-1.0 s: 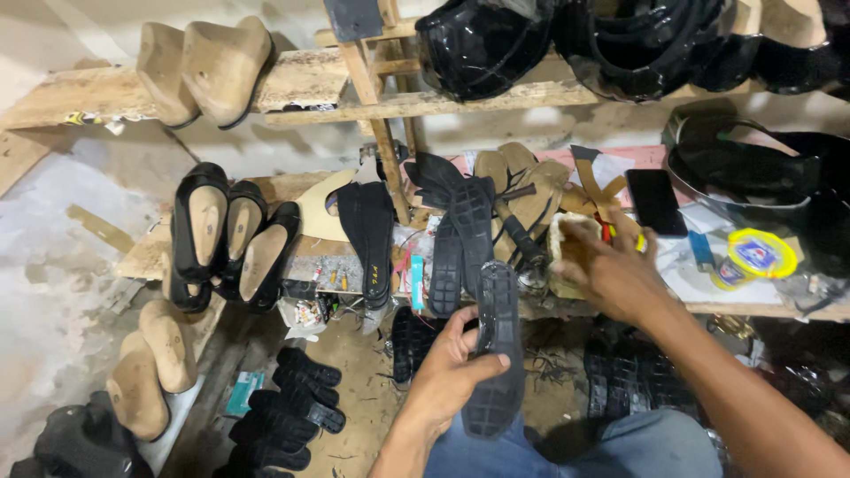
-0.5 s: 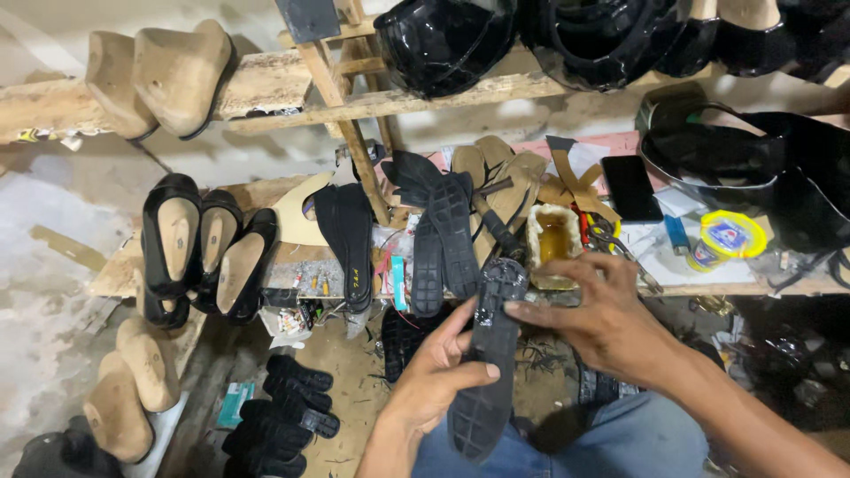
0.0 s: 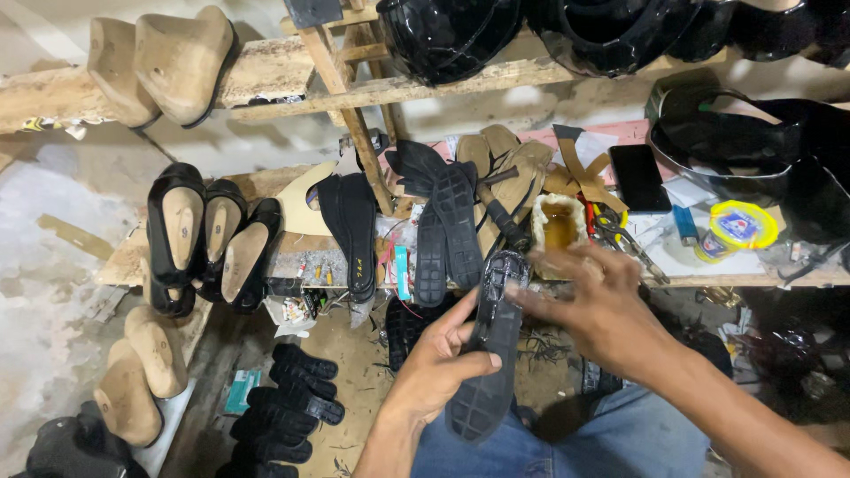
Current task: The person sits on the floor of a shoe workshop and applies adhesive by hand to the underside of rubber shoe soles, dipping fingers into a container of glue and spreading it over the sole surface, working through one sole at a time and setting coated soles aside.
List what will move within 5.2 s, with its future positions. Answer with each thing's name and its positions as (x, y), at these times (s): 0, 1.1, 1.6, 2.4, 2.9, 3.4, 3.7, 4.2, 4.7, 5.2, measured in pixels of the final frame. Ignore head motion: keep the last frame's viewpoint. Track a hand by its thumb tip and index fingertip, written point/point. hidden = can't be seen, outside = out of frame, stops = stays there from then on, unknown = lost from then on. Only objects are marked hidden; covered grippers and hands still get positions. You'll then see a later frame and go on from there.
black rubber shoe sole: (489, 345) (502, 338) (488, 331) (458, 298) (426, 277) (465, 243) (466, 321) (478, 331) (467, 309) (465, 316)
left hand: (496, 364)/(488, 287) (498, 372)/(489, 292) (493, 352)/(485, 280) (483, 321)/(452, 256) (467, 307)/(407, 251) (448, 302)/(411, 245) (459, 294)/(450, 259) (465, 299)/(464, 265) (443, 281)/(434, 259) (454, 308)/(463, 286)
right hand: (575, 319)/(509, 296) (558, 285)/(511, 280) (554, 320)/(513, 305) (564, 336)/(523, 337) (529, 358)/(505, 331) (564, 282)/(568, 255) (551, 273)/(548, 256) (540, 320)/(506, 325) (535, 340)/(531, 280) (542, 262)/(544, 229)

